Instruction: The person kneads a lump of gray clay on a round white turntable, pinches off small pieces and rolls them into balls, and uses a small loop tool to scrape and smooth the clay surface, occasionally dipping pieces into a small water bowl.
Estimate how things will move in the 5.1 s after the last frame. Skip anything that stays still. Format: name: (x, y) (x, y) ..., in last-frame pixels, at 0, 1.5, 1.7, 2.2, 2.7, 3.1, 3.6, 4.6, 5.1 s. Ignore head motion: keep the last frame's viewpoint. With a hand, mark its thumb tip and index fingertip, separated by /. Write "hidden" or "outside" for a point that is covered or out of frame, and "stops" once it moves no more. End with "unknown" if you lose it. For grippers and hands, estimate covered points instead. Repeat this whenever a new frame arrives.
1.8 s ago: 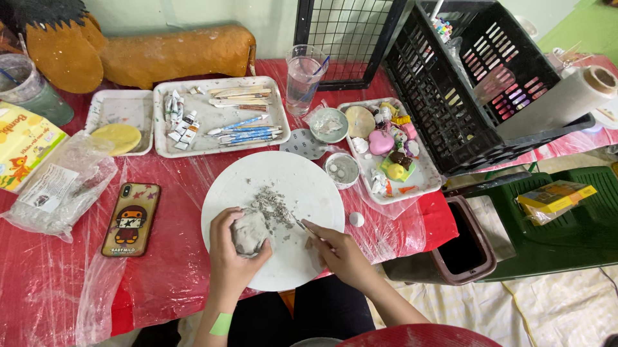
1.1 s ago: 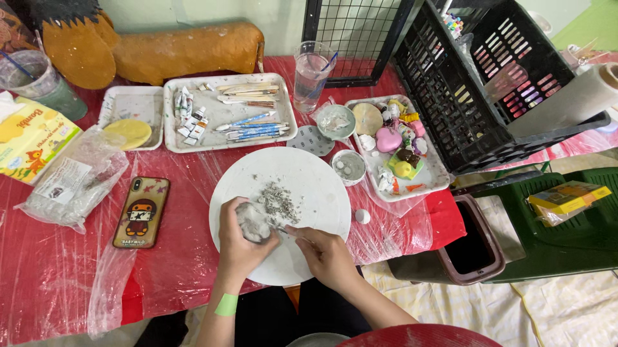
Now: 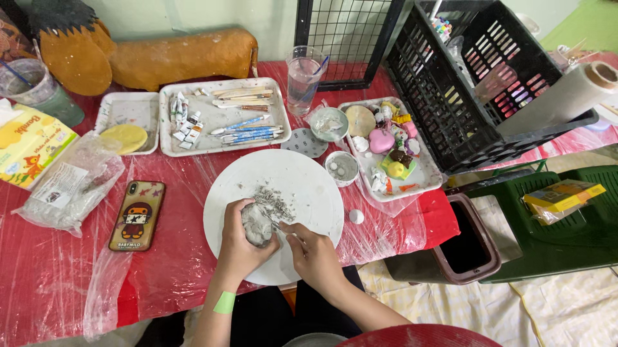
gray clay lump: (256, 225) (253, 229) (250, 225) (248, 227) (246, 237) (247, 240) (248, 244) stops
wooden-handled wire loop tool: (287, 231) (311, 211) stops
stained beige round sponge: (359, 121) (359, 121) (359, 121) (359, 121) (359, 118) (361, 126) (373, 93) (308, 71) (315, 61)
left hand: (274, 233)/(251, 199) (264, 236)/(261, 206) (263, 233)/(259, 204) (259, 234)/(251, 200) (255, 245)/(256, 214) (254, 254)/(257, 219) stops
right hand: (288, 236)/(282, 227) (256, 219)/(267, 214) (257, 213)/(265, 212) (255, 212)/(264, 211) (358, 124)/(352, 116) (358, 119)/(360, 105) (377, 96)/(381, 80) (312, 70)/(319, 59) (313, 66)/(322, 49)

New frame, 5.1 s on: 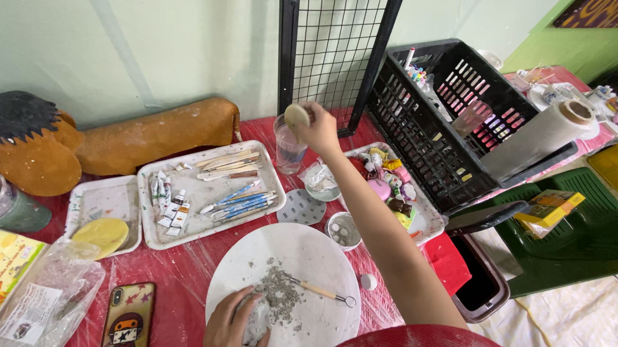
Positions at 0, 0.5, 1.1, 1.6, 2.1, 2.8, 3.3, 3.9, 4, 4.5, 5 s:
stained beige round sponge: (296, 118) (292, 120) (328, 136) (359, 210) (361, 202) (353, 205) (353, 202) (356, 206) (357, 206) (353, 200) (353, 199)
right hand: (295, 121)/(301, 103) (291, 109)/(289, 106) (344, 123)/(338, 112) (365, 199)/(361, 193) (356, 190)/(352, 185) (347, 193)/(344, 192) (346, 192)/(345, 192) (353, 204)/(361, 181) (356, 199)/(364, 180) (359, 186)/(349, 194) (358, 185)/(349, 195)

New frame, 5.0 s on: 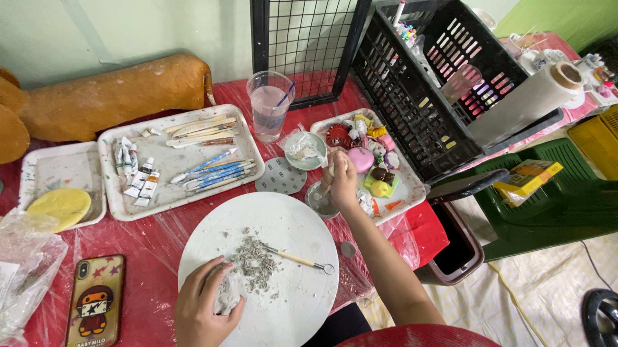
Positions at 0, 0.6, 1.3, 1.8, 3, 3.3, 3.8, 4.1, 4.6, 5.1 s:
gray clay lump: (229, 290) (227, 289) (229, 277) (228, 278) (220, 275) stops
wooden-handled wire loop tool: (297, 258) (297, 258) (297, 258) (297, 258) (297, 258) (290, 254) (309, 264) (301, 285) (301, 293) (303, 286)
stained beige round sponge: (334, 167) (324, 171) (207, 157) (59, 169) stops
small white clay ball: (349, 250) (349, 250) hidden hidden (313, 243) (282, 271) (274, 283) stops
left hand: (239, 295)/(227, 265) (241, 293)/(229, 264) (247, 285)/(236, 254) (250, 285)/(236, 254) (273, 288)/(264, 266) (286, 282)/(273, 256) (277, 290)/(267, 267) (284, 286)/(263, 274) (278, 287)/(266, 268) (276, 282)/(265, 265)
right hand: (340, 153)/(331, 163) (325, 169)/(327, 156) (220, 140)/(223, 130) (207, 176)/(200, 165) (313, 255)/(317, 236) (293, 269)/(294, 245) (310, 272)/(304, 251) (303, 292)/(295, 272) (307, 298)/(296, 284) (302, 286)/(290, 271)

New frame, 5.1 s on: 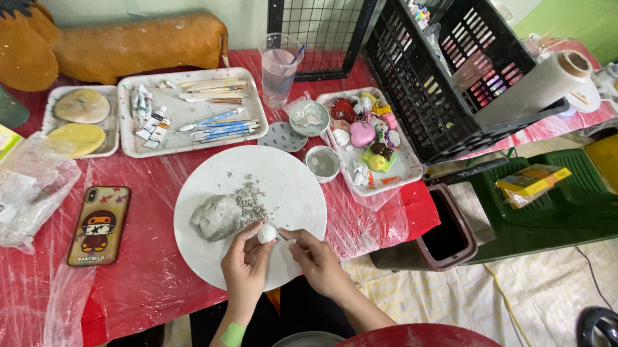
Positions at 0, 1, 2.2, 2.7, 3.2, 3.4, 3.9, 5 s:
wooden-handled wire loop tool: (294, 244) (297, 246) (300, 224) (291, 214) (280, 203) (280, 203) (291, 209) (330, 173)
small white clay ball: (267, 233) (269, 226) (264, 235) (296, 223) (322, 210) (294, 238) (279, 230) (289, 205)
left hand: (270, 241)/(261, 224) (270, 235)/(269, 215) (273, 242)/(257, 229) (292, 243)/(293, 222) (294, 250)/(289, 228) (295, 251)/(290, 228) (285, 239)/(274, 226) (293, 215)/(283, 199)
right hand: (294, 249)/(284, 235) (300, 252)/(289, 238) (301, 240)/(291, 213) (294, 239)/(296, 212) (317, 222)/(320, 202) (297, 249)/(299, 226) (293, 235)/(296, 218) (336, 175)/(327, 187)

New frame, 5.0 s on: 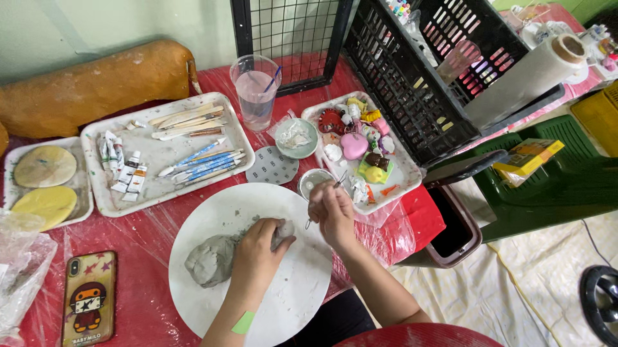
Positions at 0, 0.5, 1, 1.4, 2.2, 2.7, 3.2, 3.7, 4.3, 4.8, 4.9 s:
wooden-handled wire loop tool: (325, 200) (307, 207) (322, 204) (329, 203) (308, 208) (338, 222) (336, 231) (333, 242) stops
small white clay ball: (286, 228) (287, 228) (289, 228) (288, 228) (286, 228) (280, 225) (302, 240) (314, 194) stops
left hand: (292, 238)/(279, 223) (294, 240)/(281, 223) (293, 239)/(280, 224) (293, 239)/(281, 224) (291, 239)/(281, 226) (287, 235)/(276, 217) (303, 250)/(298, 230) (300, 243)/(295, 226) stops
right hand: (331, 189)/(323, 202) (307, 191)/(314, 212) (314, 191)/(316, 214) (323, 192)/(322, 216) (319, 189)/(319, 213) (336, 227)/(333, 220) (305, 248)/(307, 230) (316, 200)/(313, 191) (319, 197)/(314, 186) (320, 198)/(317, 190) (322, 192)/(317, 190)

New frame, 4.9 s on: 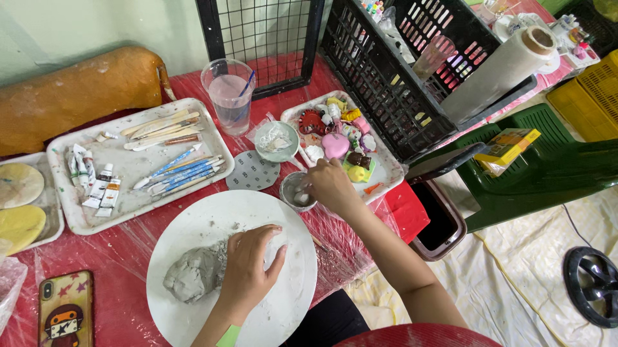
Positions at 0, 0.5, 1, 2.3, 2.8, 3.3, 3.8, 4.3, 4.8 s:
right hand: (307, 192)/(302, 190) (306, 198)/(297, 193) (307, 183)/(304, 174) (303, 192)/(301, 181) (310, 181)/(314, 176) (306, 179)/(305, 171) (301, 179)/(304, 172) (308, 182)/(312, 171) (296, 216)/(294, 206)

